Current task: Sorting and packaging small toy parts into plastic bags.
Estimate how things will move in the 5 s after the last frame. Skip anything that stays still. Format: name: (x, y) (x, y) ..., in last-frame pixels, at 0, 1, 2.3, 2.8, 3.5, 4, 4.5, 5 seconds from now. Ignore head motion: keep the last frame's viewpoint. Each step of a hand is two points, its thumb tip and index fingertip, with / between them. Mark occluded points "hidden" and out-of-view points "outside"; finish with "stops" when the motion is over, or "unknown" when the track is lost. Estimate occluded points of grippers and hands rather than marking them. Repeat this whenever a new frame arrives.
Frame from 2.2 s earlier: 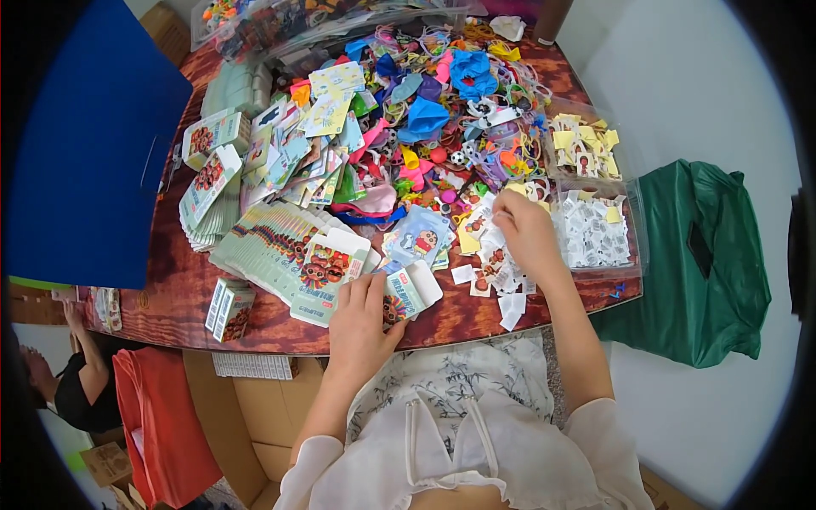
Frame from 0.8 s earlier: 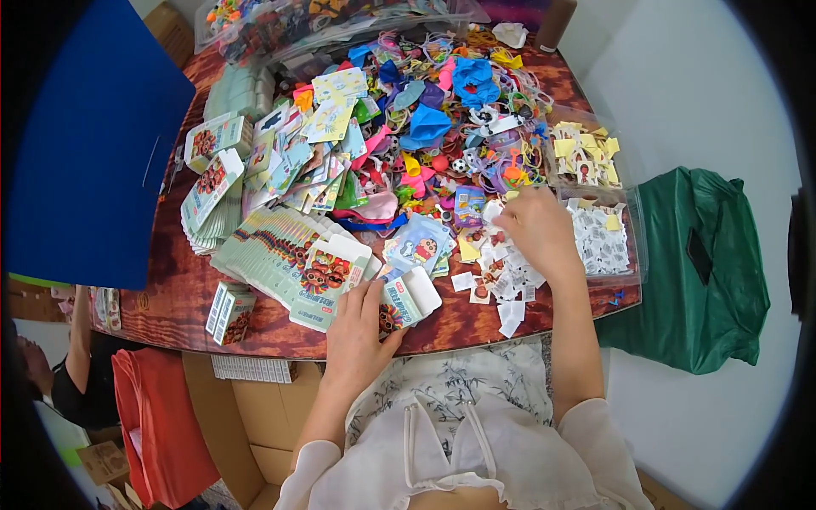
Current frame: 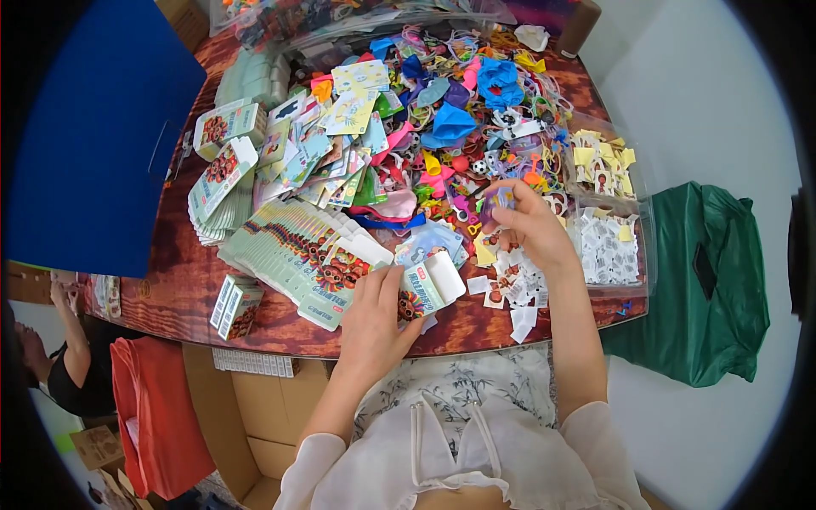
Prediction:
small purple toy packet: (498, 204) (514, 180) hidden hidden hidden hidden hidden hidden
small dark toy piece: hidden hidden (464, 210) (461, 267) hidden hidden hidden hidden
small white sticker: hidden hidden hidden hidden hidden (508, 218) (530, 218) (530, 245)
right hand: (493, 211)/(488, 194) (515, 151)/(519, 153) (467, 217)/(469, 208) (456, 274)/(460, 258) (495, 279)/(493, 261) (502, 222)/(510, 210) (520, 217)/(522, 215) (520, 253)/(521, 246)

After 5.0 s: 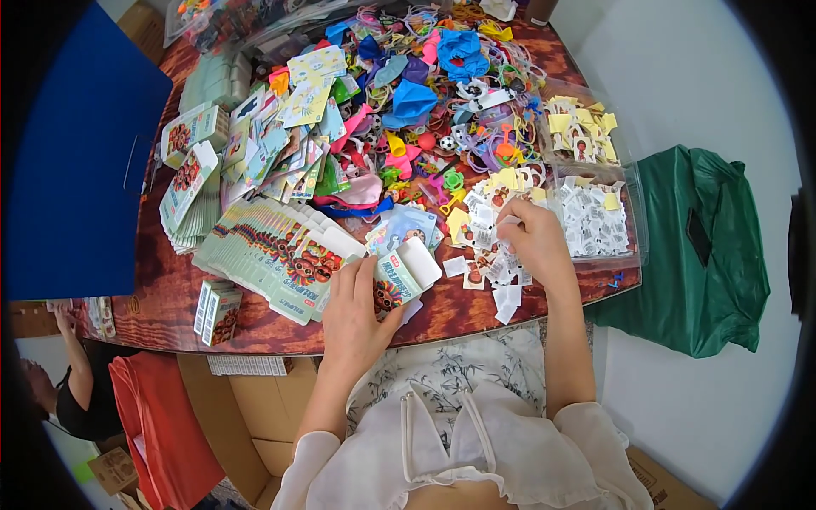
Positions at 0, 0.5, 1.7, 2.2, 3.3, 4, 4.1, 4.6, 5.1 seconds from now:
mint green cartoon carton: (400, 277) (405, 279) (401, 282) (395, 280) (435, 322) (431, 327) (430, 330) (427, 338) (239, 314)
small white sticker: (509, 221) (488, 242) (427, 262) hidden hidden hidden hidden hidden hidden
right hand: (500, 230)/(500, 223) (488, 243)/(493, 235) (428, 282)/(421, 257) (421, 302)/(413, 282) (447, 293)/(443, 287) (453, 308)/(437, 298) (453, 309)/(436, 299) (434, 320)/(423, 299) (339, 289)/(333, 250)

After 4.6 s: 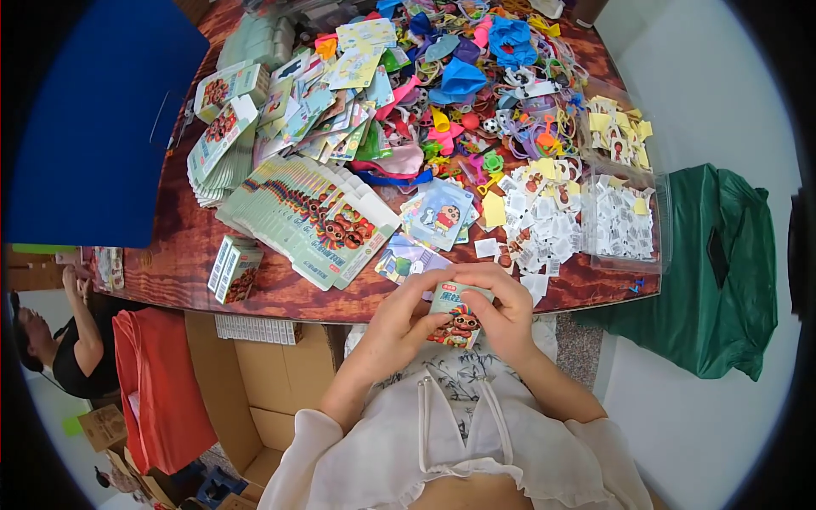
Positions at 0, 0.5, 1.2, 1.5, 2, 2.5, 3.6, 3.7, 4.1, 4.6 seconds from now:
mint green cartoon carton: (456, 315) (262, 271) stops
mint green cartoon carton: (353, 241) (353, 243) (355, 244) (391, 295) (435, 294) (444, 301) (433, 279) (414, 283) (370, 269) (386, 272)
lavender cartoon card: (409, 260) (409, 260) (409, 260) (409, 260) (409, 260) (409, 260) hidden hidden (422, 272) (459, 261)
left hand: (444, 320)/(447, 269) (260, 288)/(241, 265) (354, 268)/(326, 226) (411, 344)/(417, 280) (424, 294)/(433, 274) (432, 317)/(419, 265) (424, 316)/(400, 243) (431, 313)/(396, 236) (395, 298)/(362, 245) (403, 303)/(372, 245)
right hand: (464, 299)/(456, 276) (370, 256)/(370, 216) (382, 242)/(382, 230) (407, 298)/(400, 289) (458, 275)/(452, 265) (465, 283)/(462, 268) (468, 259)/(464, 251) (447, 258)/(443, 248) (437, 297)/(447, 252) (475, 242)/(479, 226)

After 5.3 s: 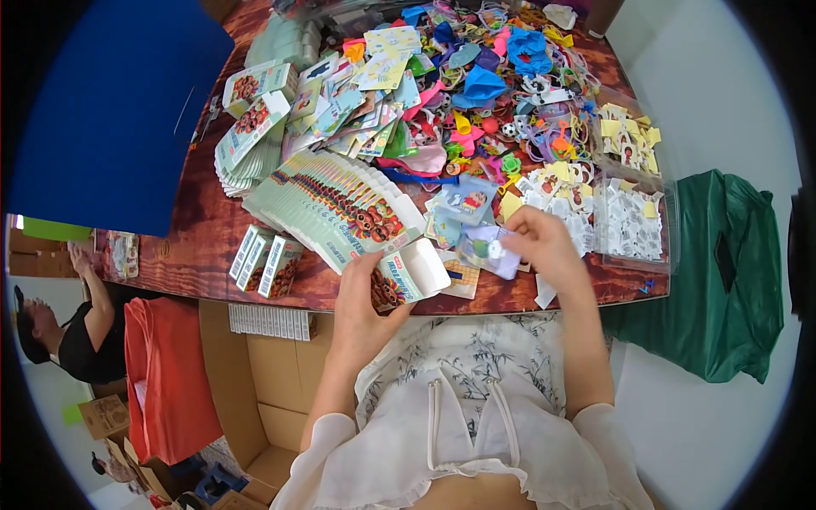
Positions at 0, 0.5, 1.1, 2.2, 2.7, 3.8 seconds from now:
mint green cartoon carton: (405, 277) (427, 281) (434, 268) (436, 265) (431, 261) (440, 264)
lavender cartoon card: (488, 251) (458, 274) hidden hidden hidden hidden
left hand: (407, 303)/(381, 251) (418, 307)/(402, 255) (424, 296)/(405, 244) (428, 292)/(406, 239) (426, 292)/(403, 236) (437, 290)/(419, 237)
right hand: (498, 246)/(503, 235) (462, 255)/(459, 245) (531, 160)/(532, 161) (537, 133)/(544, 132) (570, 101)/(566, 109) (469, 258)/(466, 244)

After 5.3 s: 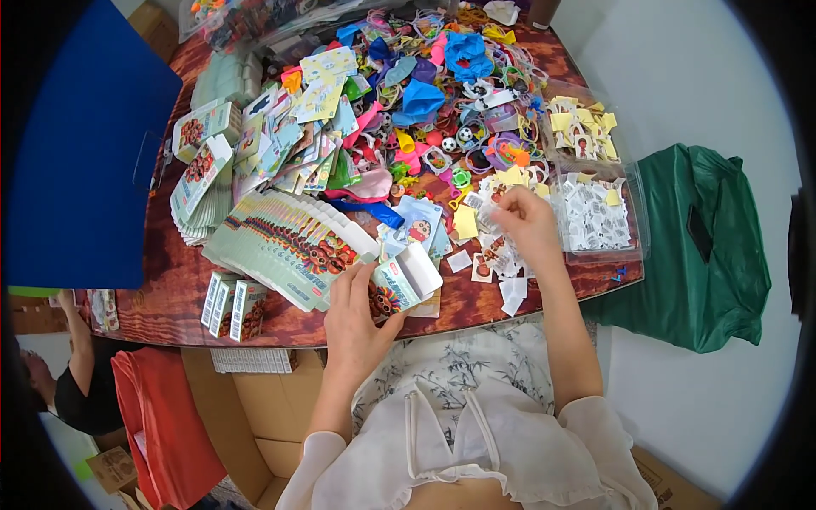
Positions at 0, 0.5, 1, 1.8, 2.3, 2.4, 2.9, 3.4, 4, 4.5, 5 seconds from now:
mint green cartoon carton: (402, 282) (401, 282) (400, 283) (400, 283) (399, 285) (400, 285) (466, 307) (482, 277) (478, 269) (427, 276) (425, 279)
small white sticker: hidden hidden hidden (501, 195) (507, 194) (512, 188) (486, 226) (512, 215) (540, 217) (457, 258) hidden
left hand: (397, 311)/(371, 265) (397, 313)/(370, 266) (396, 313)/(369, 265) (395, 314)/(368, 266) (394, 314)/(368, 266) (395, 315)/(368, 266) (458, 337)/(458, 269) (480, 314)/(480, 247) (473, 301)/(462, 240) (439, 301)/(414, 251) (430, 301)/(399, 249)
right hand: (494, 215)/(498, 211) (506, 212)/(508, 206) (505, 201)/(509, 201) (504, 195)/(509, 190) (512, 185)/(513, 183) (514, 183)/(515, 181) (490, 214)/(486, 211) (516, 205)/(512, 203) (532, 220)/(530, 211) (460, 269)/(456, 241) outside/(573, 502)

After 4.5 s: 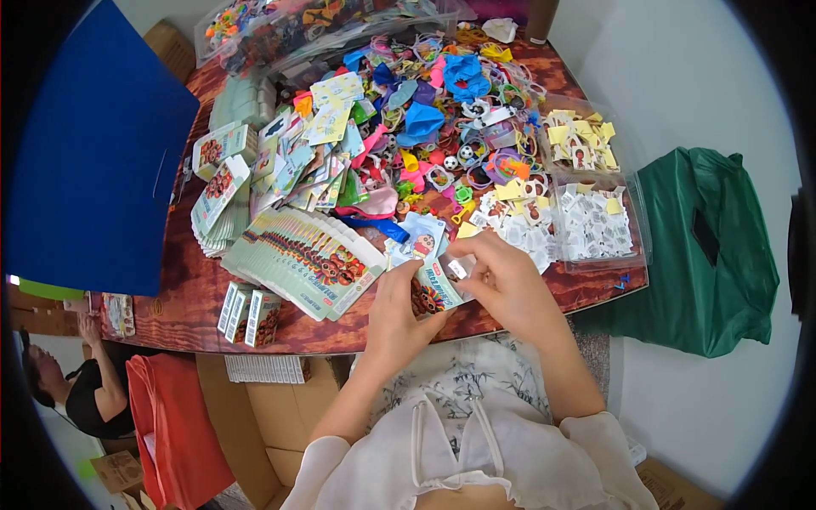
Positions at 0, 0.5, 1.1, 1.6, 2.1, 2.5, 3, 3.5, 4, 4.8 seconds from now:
mint green cartoon carton: (432, 287) (431, 289) (427, 290) (456, 304) (444, 317) (443, 325) (444, 331) (443, 341) (434, 348) (266, 317)
left hand: (445, 311)/(419, 262) (435, 311)/(405, 261) (453, 317)/(401, 271) (440, 337)/(420, 281) (429, 337)/(420, 290) (424, 347)/(403, 281) (423, 347)/(402, 281) (428, 346)/(432, 297) (416, 345)/(416, 306) (276, 331)/(215, 297)
right hand: (462, 278)/(458, 252) outside/(559, 499) (452, 302)/(457, 282) (468, 291)/(480, 267) (462, 300)/(453, 287) (450, 304)/(449, 296) (458, 307)/(453, 299) (464, 323)/(449, 305) (445, 331)/(428, 319) outside

